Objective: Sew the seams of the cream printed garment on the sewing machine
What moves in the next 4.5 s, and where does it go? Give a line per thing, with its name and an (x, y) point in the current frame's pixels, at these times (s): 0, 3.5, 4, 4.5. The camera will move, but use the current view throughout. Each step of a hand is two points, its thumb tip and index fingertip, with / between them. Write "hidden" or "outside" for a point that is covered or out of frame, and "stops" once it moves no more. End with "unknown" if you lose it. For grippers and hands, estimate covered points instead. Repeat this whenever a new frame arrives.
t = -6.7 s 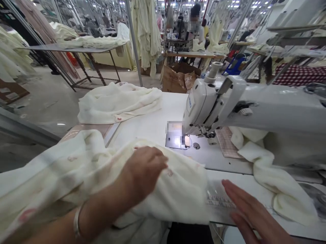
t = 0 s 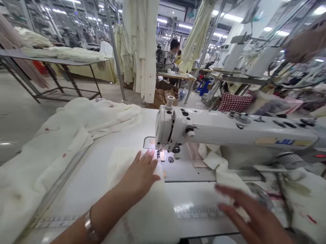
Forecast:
cream printed garment: (130, 203) (123, 214) (124, 206) (115, 195)
left hand: (158, 176)/(158, 163) (158, 174)/(157, 168) (159, 174)/(159, 160) (152, 194)/(154, 179)

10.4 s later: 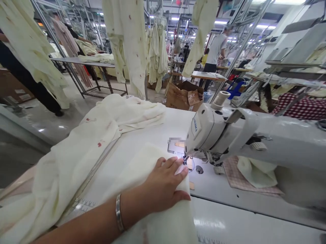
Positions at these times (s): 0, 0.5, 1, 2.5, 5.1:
cream printed garment: (130, 186) (132, 184) (133, 190) (131, 186) (130, 200)
left hand: (191, 198)/(188, 170) (200, 202)/(189, 186) (190, 230)/(189, 217) (182, 211)/(184, 215) (209, 231)/(196, 230)

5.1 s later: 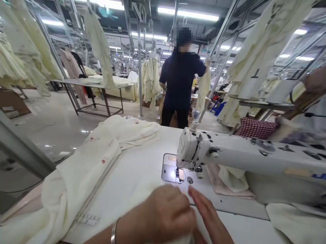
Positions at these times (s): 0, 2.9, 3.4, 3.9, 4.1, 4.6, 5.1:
cream printed garment: (138, 200) hidden hidden (148, 188) (123, 211) (125, 218) (128, 218)

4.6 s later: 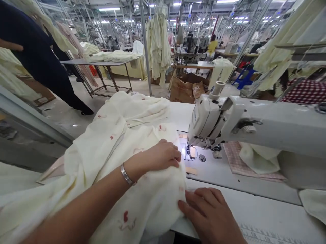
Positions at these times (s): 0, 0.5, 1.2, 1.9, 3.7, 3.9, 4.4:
cream printed garment: (132, 190) (136, 189) (131, 163) (137, 155) (155, 139) (115, 154) (116, 161)
left hand: (180, 165)/(177, 164) (180, 159)/(178, 161) (186, 174)/(188, 161) (182, 170)/(188, 171) unknown
right hand: (189, 209)/(181, 204) (190, 206)/(181, 202) (193, 187)/(185, 189) (195, 183)/(187, 181) (192, 196)/(188, 178) (206, 178)/(197, 172) (183, 179)/(182, 172)

